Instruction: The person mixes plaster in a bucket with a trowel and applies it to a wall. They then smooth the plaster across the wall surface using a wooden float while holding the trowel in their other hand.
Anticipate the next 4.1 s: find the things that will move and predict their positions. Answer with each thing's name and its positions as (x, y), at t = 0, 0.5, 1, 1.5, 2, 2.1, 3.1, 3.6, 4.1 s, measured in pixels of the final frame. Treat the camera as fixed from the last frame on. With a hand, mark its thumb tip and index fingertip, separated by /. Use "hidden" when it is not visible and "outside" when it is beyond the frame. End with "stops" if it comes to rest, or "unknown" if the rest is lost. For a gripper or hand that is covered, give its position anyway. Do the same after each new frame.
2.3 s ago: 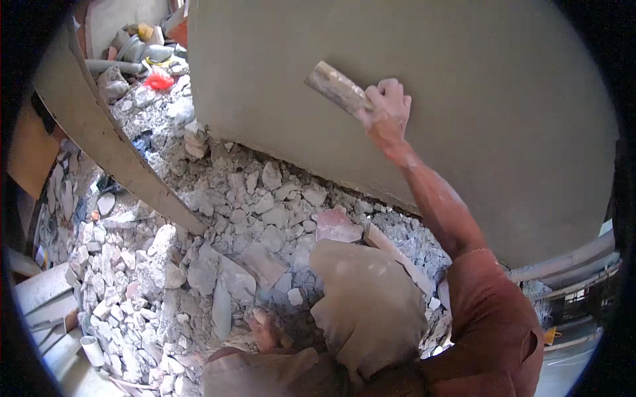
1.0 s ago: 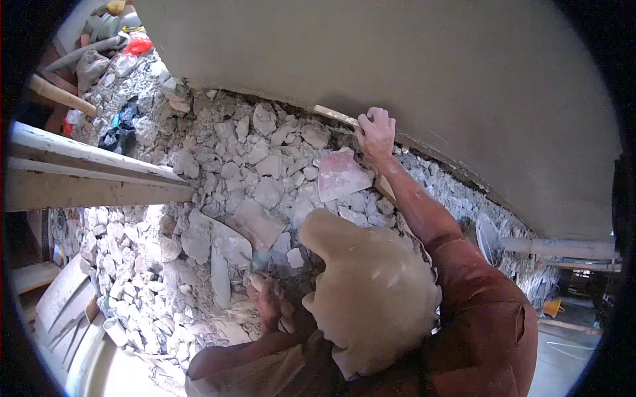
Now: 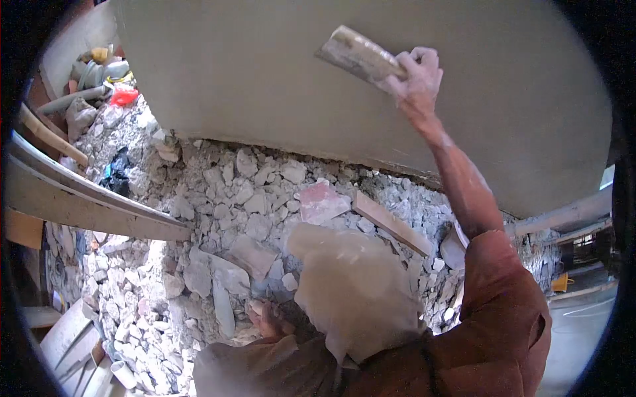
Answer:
rectangular wooden float: (363, 59) (442, 36) (345, 161) (357, 148) (406, 86) (422, 65) (328, 154) (337, 138) (395, 49)
left hand: (271, 307)/(264, 305) (272, 305)/(263, 301) (271, 309)/(266, 306) (263, 306)/(257, 305) (265, 301)/(259, 301) (265, 300)/(259, 300) (265, 305)/(260, 305) (268, 302)/(262, 301) (254, 291)/(249, 292)
right hand: (393, 77)/(398, 65) (464, 65)/(467, 51) (364, 169)/(366, 163) (373, 159)/(377, 153) (432, 105)/(436, 94) (451, 88)/(456, 77) (344, 161)/(346, 155) (355, 149)/(358, 143) (420, 72)/(427, 61)

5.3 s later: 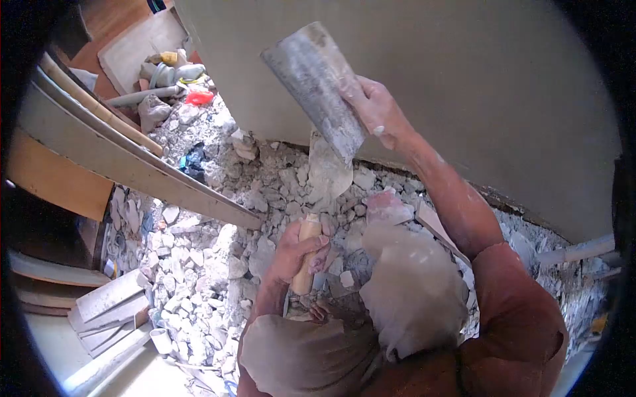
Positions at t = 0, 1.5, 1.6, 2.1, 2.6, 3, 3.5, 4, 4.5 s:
rectangular wooden float: (318, 89) (431, 195) (429, 194) (477, 209) (565, 277) hidden hidden (588, 282) (584, 262)
pointed trowel with wooden handle: (320, 203) (330, 189) (339, 194) (391, 204) (532, 207) (578, 281) (596, 307) (592, 304) (571, 275)
left hand: (326, 239)/(325, 235) (321, 204)/(322, 210) (328, 210)/(329, 216) (392, 197)/(391, 217) (535, 209)/(530, 231) (587, 294)/(569, 303) unknown
right hand: (340, 86)/(332, 91) (430, 209)/(435, 196) (435, 209)/(440, 198) (485, 226)/(487, 219) (567, 321)/(575, 292) unknown

